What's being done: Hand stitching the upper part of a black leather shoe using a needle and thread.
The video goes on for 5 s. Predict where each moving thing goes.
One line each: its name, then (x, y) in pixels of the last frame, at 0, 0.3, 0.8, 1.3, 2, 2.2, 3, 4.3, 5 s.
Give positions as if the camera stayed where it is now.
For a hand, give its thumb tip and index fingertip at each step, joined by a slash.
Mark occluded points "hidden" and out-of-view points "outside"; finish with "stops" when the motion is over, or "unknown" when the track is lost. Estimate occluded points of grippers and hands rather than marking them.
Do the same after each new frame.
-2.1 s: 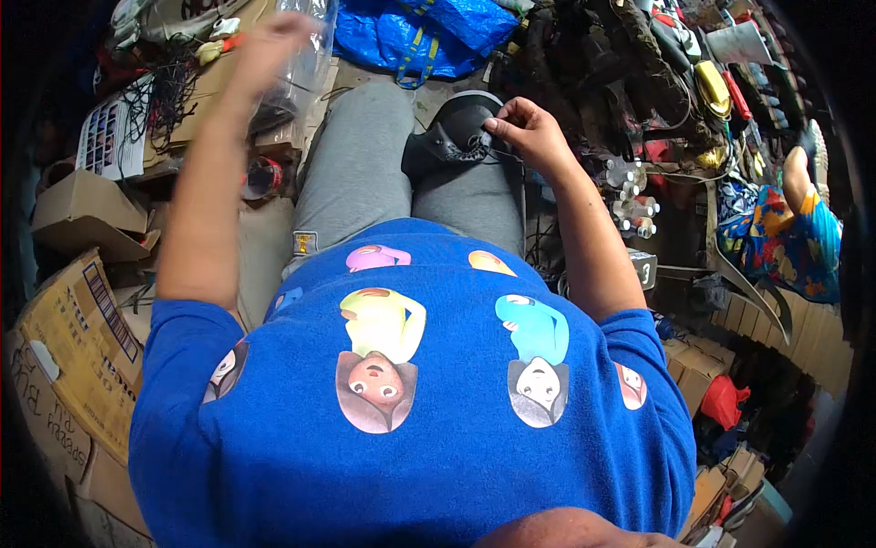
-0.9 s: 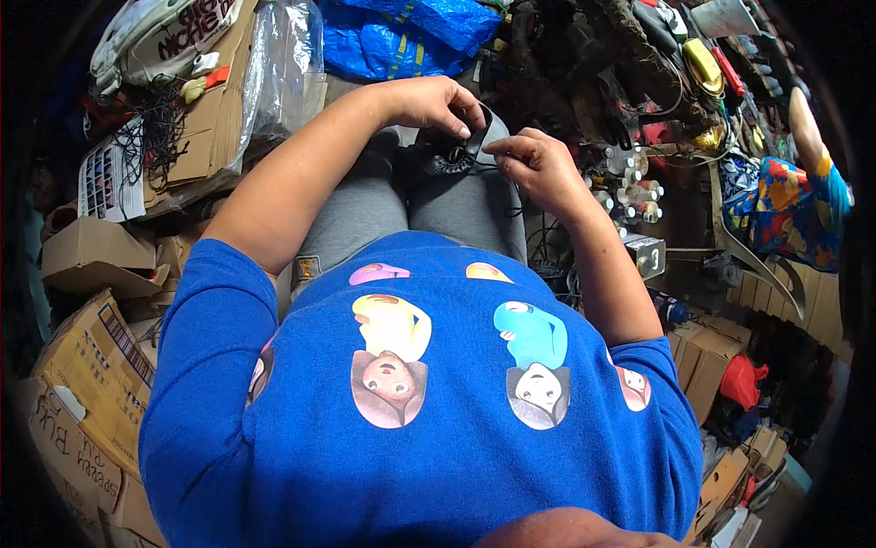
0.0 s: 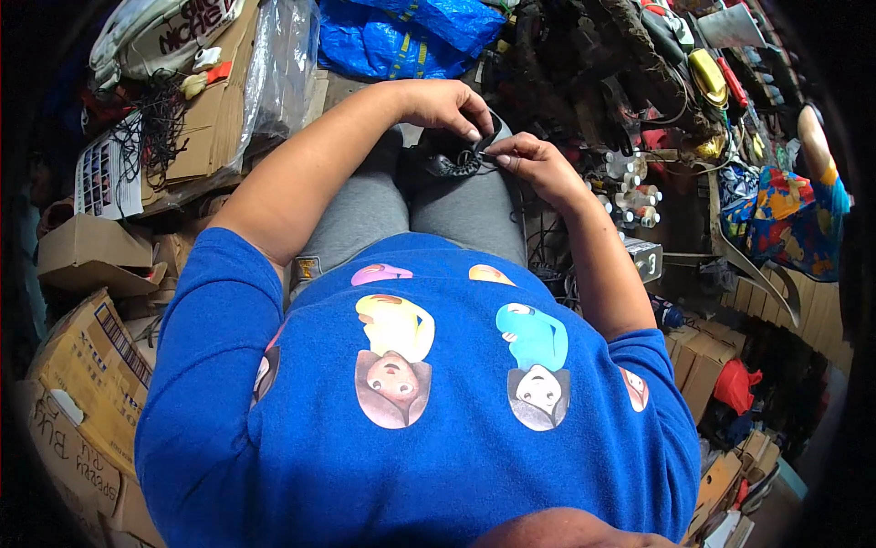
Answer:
black stitching thread: (515, 210) (510, 207) (517, 202) (517, 201) (521, 202) (520, 204) (518, 202) (322, 149) (315, 137)
steel sewing needle: (483, 153) (477, 151) hidden hidden hidden hidden hidden (463, 152) (464, 150)
left hand: (473, 143)/(486, 137) (468, 145)/(485, 138) (463, 169)/(444, 153) (443, 131)/(434, 132) (446, 150)/(440, 138) (459, 146)/(456, 144) (433, 109)/(423, 107) (413, 152)/(419, 142) (419, 146)/(439, 139)
right hand: (497, 162)/(490, 155) (490, 159)/(482, 153) (473, 137)/(485, 127) (473, 134)/(484, 138) (473, 133)/(496, 142) (472, 135)/(495, 143) (471, 132)/(491, 142) (497, 178)/(473, 156) (505, 162)/(474, 149)

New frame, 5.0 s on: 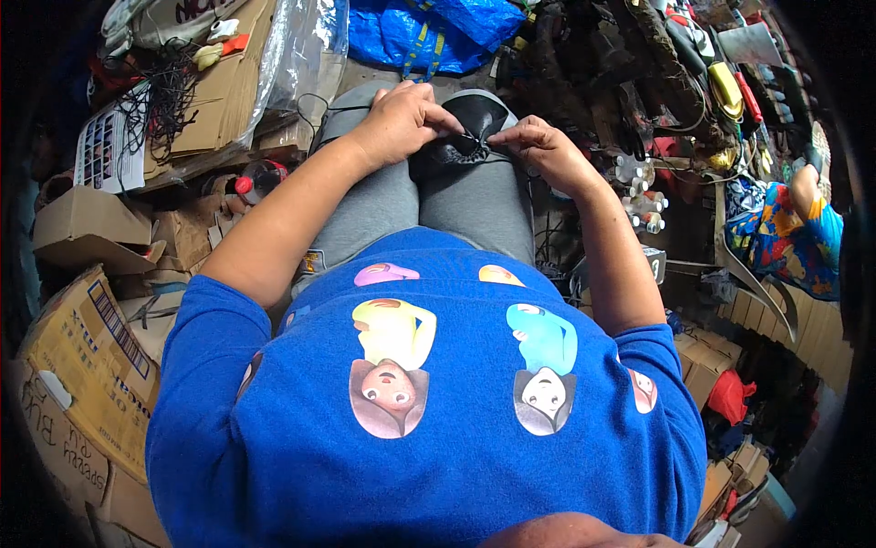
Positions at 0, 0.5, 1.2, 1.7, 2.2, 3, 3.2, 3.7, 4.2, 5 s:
black leather shoe upper: (461, 137) (462, 139) (472, 133) (468, 132) (473, 134) (464, 133) (464, 139) (480, 144) (475, 145) (480, 138)
black stitching thread: (331, 116) (332, 110) (343, 114) (346, 110) (498, 167) (419, 131) (413, 127) (456, 133) (482, 147) (537, 158)
steel sewing needle: (483, 141) (481, 141) (470, 138) (461, 136) hidden hidden hidden hidden hidden hidden
steel sewing needle: (468, 136) (476, 138) (497, 143) (512, 146) hidden hidden hidden hidden hidden hidden
left hand: (438, 134)/(459, 129) (457, 136)/(469, 133) (467, 147)/(467, 136) (449, 139)/(450, 135) (462, 138)/(462, 135) (344, 122)/(355, 114) (352, 80)/(358, 80) (293, 115)/(292, 104) (311, 102)/(334, 74) (470, 146)/(466, 137)
right hand: (524, 157)/(493, 141) (510, 157)/(490, 141) (486, 148)/(491, 143) (507, 156)/(509, 151) (531, 172)/(536, 172) (563, 153)/(560, 146) (594, 100)/(583, 103) (599, 181)/(596, 164) (610, 203)/(617, 176) (592, 164)/(599, 174)

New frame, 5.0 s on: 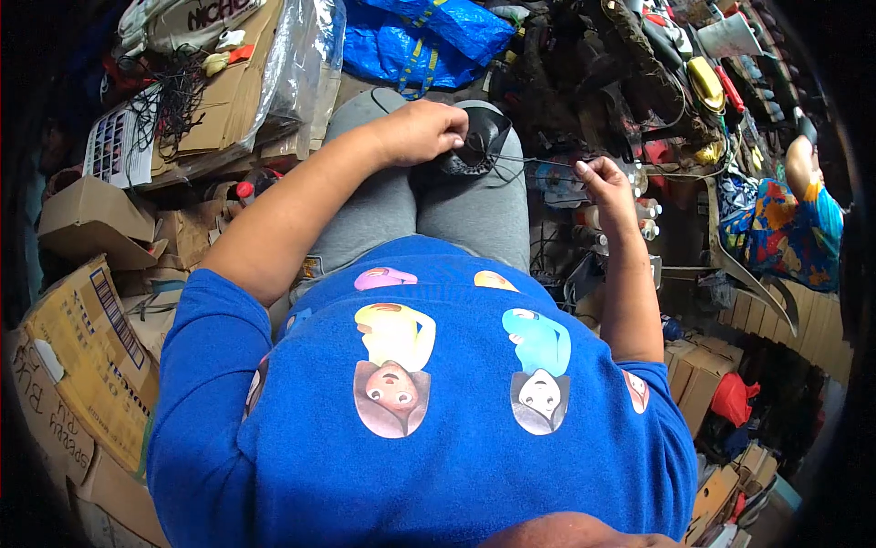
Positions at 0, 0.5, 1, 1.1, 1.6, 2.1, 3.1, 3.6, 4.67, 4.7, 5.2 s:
black stitching thread: (523, 160) (534, 163) (423, 132) (376, 135) (519, 165) (525, 198) (490, 167) (513, 168) (436, 121) (423, 113) (494, 162)
steel sewing needle: hidden hidden hidden hidden (493, 135) (490, 158) hidden hidden hidden hidden hidden
left hand: (458, 150)/(454, 142) (467, 156)/(468, 149) (236, 98)/(241, 93) (213, 69)/(224, 57) (481, 151)/(487, 130) (481, 155)/(494, 148) (464, 151)/(488, 153) (468, 127)/(474, 114) (357, 54)/(365, 48) (336, 54)/(350, 36) (494, 145)/(490, 125)
right hand: (578, 165)/(586, 176) (614, 175)/(616, 187) (608, 186)/(607, 192) (613, 185)/(609, 184) (521, 150)/(516, 138) (501, 172)/(502, 160) (514, 160)/(500, 159) (510, 140)/(507, 144) (571, 199)/(566, 196) (571, 215)/(572, 203) (498, 168)/(516, 174)

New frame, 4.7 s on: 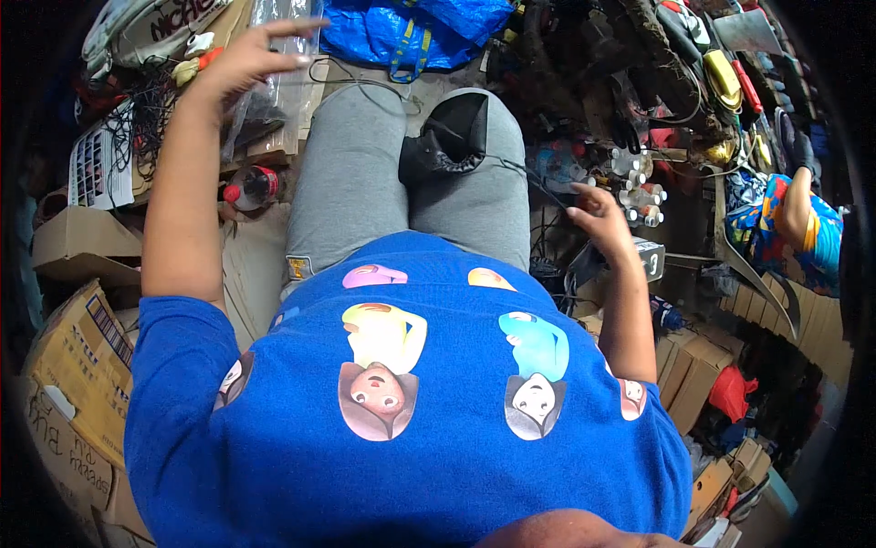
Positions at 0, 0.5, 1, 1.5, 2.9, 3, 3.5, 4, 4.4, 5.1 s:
black stitching thread: (408, 107) (487, 157) (508, 173) (490, 169) (458, 142) (452, 143) (350, 93) stops
steel sewing needle: hidden hidden (496, 148) (491, 149) (479, 143) (478, 144) (481, 148) (478, 145) (475, 144) (459, 139)
left hand: (308, 51)/(322, 29) (488, 139)/(482, 116) (480, 142)/(486, 131) (472, 138)/(488, 129) (435, 95)/(465, 91) (418, 118)/(447, 108) (431, 140)/(446, 131) (435, 142)/(449, 137) (441, 145)/(458, 135) (443, 140)/(435, 133)
right hand: (571, 207)/(572, 193) (492, 165)/(511, 171) (519, 168)/(510, 149) (510, 160)/(501, 148) (493, 160)/(488, 145) (495, 169)/(489, 150) (506, 165)/(488, 146) (507, 158)/(485, 144) (498, 166)/(483, 145) (503, 146)/(509, 147)

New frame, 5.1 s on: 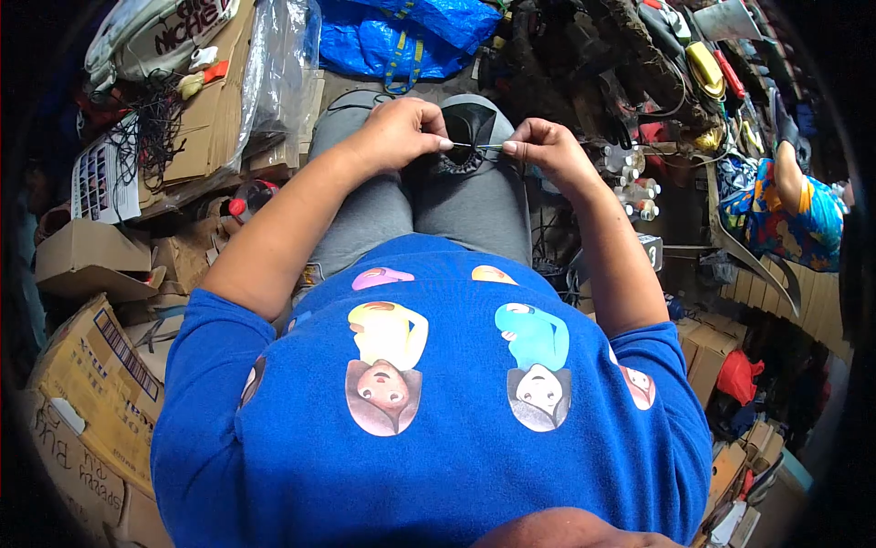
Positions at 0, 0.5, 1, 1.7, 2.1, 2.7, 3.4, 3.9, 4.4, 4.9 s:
black stitching thread: (352, 104) (514, 135) (468, 150) (417, 134) (448, 155) (435, 137) (516, 157) (514, 177) (480, 151) (447, 132)
left hand: (446, 145)/(438, 139) (462, 148)/(462, 138) (419, 145)/(429, 138) (320, 132)/(316, 120) unknown
right hand: (503, 149)/(509, 150) (542, 131)/(544, 123) (506, 152)/(505, 148) (541, 173)/(534, 155) (664, 236)/(668, 225) (569, 156)/(575, 171) (512, 145)/(503, 137) (505, 169)/(491, 152) (502, 154)/(486, 151) (509, 144)/(511, 140)

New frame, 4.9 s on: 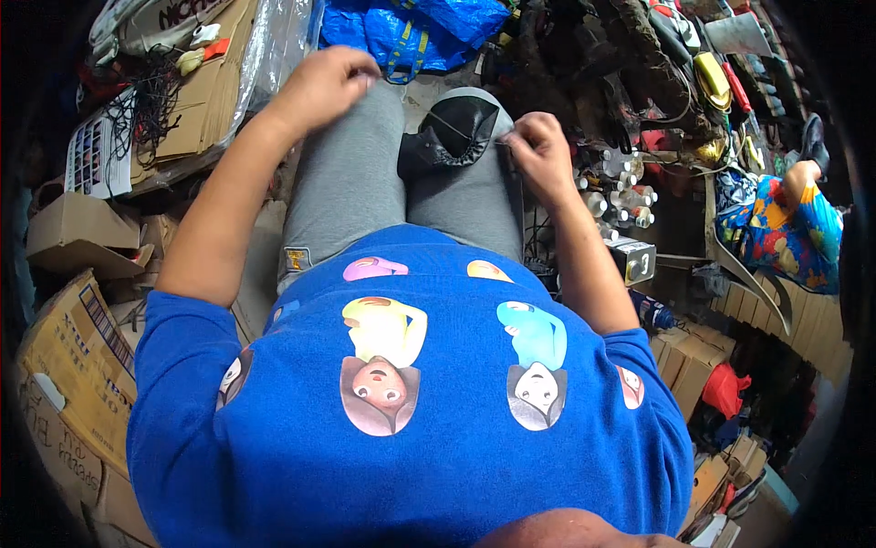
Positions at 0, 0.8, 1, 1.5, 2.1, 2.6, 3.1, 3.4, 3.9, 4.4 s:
black stitching thread: (445, 123) (418, 106) (479, 147) (493, 169) (509, 171) (519, 200) (515, 194) (504, 172) (355, 85) (354, 86)
steel sewing needle: hidden hidden hidden hidden hidden hidden hidden hidden (449, 143) (466, 138)
left hand: (375, 89)/(384, 73) (329, 50)/(338, 14) (466, 124)/(467, 95) (496, 142)/(484, 132) (481, 134)/(489, 129) (477, 135)/(486, 131) (478, 137)/(492, 132) (470, 137)/(488, 128) (418, 142)/(441, 131) (435, 136)/(453, 132)
right hand: (506, 139)/(509, 136) (569, 189)/(573, 165) (496, 150)/(506, 146) (503, 180)/(522, 192) (519, 166)/(506, 149) (506, 163)/(495, 146) (506, 154)/(492, 145) (500, 153)/(488, 144) (498, 181)/(484, 153) (522, 168)/(490, 145)

